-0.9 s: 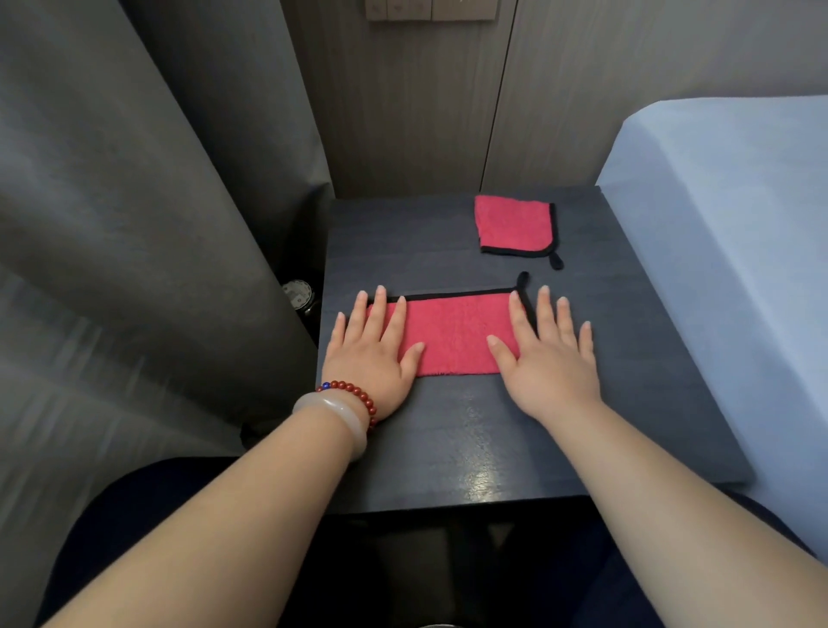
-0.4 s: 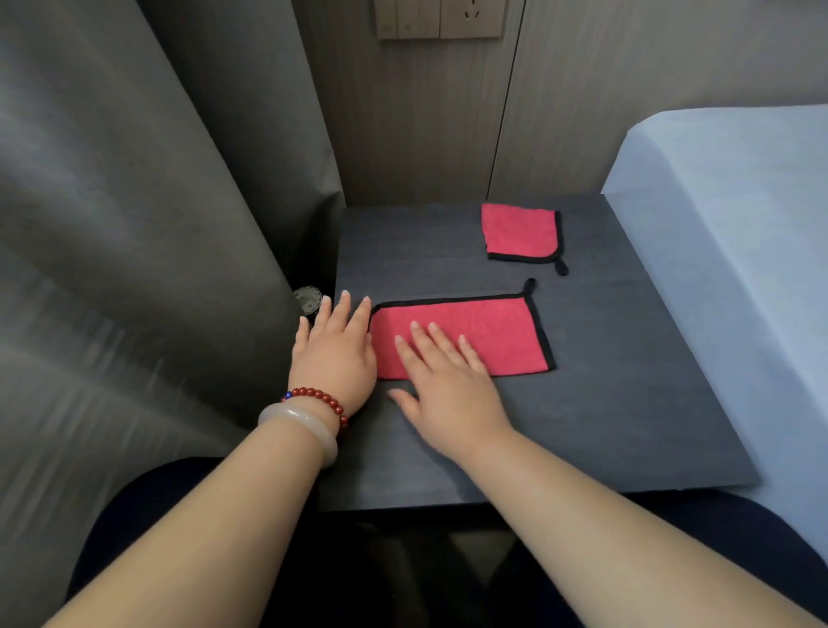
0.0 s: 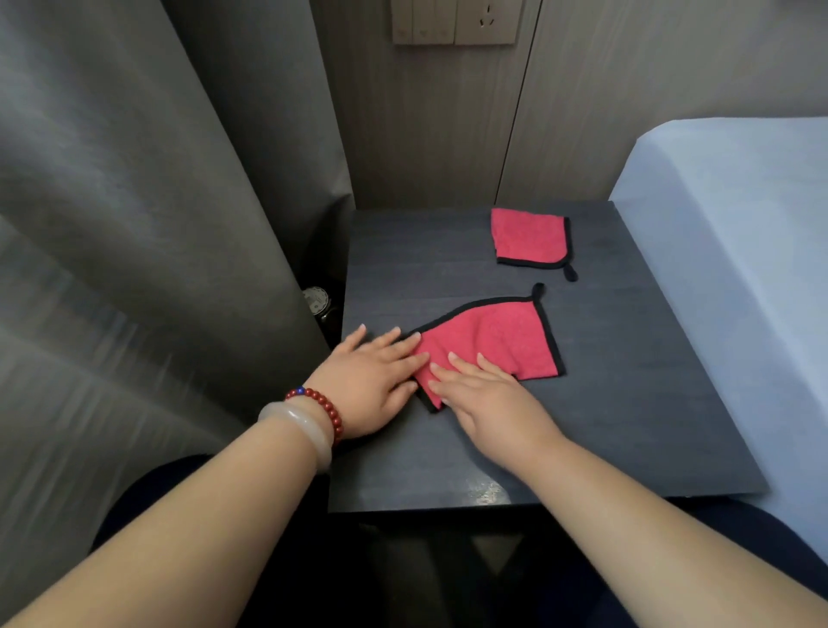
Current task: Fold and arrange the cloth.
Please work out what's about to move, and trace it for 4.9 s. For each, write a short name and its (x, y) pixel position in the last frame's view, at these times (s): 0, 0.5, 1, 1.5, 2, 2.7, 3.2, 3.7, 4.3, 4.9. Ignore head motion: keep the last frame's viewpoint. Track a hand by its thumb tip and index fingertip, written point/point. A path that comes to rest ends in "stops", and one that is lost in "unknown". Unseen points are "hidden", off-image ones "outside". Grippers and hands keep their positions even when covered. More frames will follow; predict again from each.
pink cloth with black trim: (481, 347) (504, 363) (508, 356) (522, 342) (519, 348) (479, 351) (479, 350) (477, 353) (477, 345) (486, 263)
left hand: (415, 379)/(430, 348) (432, 405)/(442, 393) (440, 389)/(453, 377) (496, 297)/(513, 293) (522, 313)/(543, 291) (449, 401)/(448, 373) (452, 362)/(449, 363) (477, 344)/(471, 299) (460, 307)/(468, 280) (445, 278)/(453, 274)
right hand: (450, 399)/(431, 389) (466, 451)/(461, 413) (481, 427)/(478, 396) (571, 344)/(563, 329) (557, 342)/(558, 332) (504, 399)/(498, 373) (519, 368)/(515, 366) (486, 354)/(500, 312) (503, 324)/(507, 302) (528, 288)/(510, 271)

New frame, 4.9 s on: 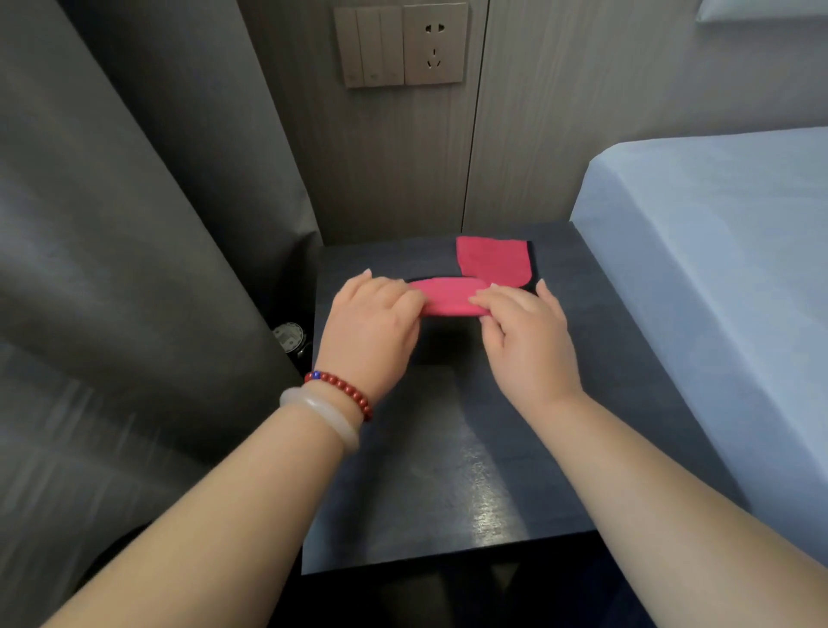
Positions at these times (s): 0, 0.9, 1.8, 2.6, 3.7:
pink cloth with black trim: (448, 297) (403, 321) (382, 270) stops
pink cloth with black trim: (495, 262) (495, 262) (495, 262) (461, 268) (455, 269)
left hand: (408, 315)/(416, 310) (433, 320)/(414, 283) (418, 265)/(404, 232) (442, 272)/(434, 245) (433, 272)/(415, 239)
right hand: (491, 318)/(473, 302) (484, 355)/(489, 319) (484, 354)/(487, 318) (465, 276)/(473, 248) (441, 264)/(441, 239)

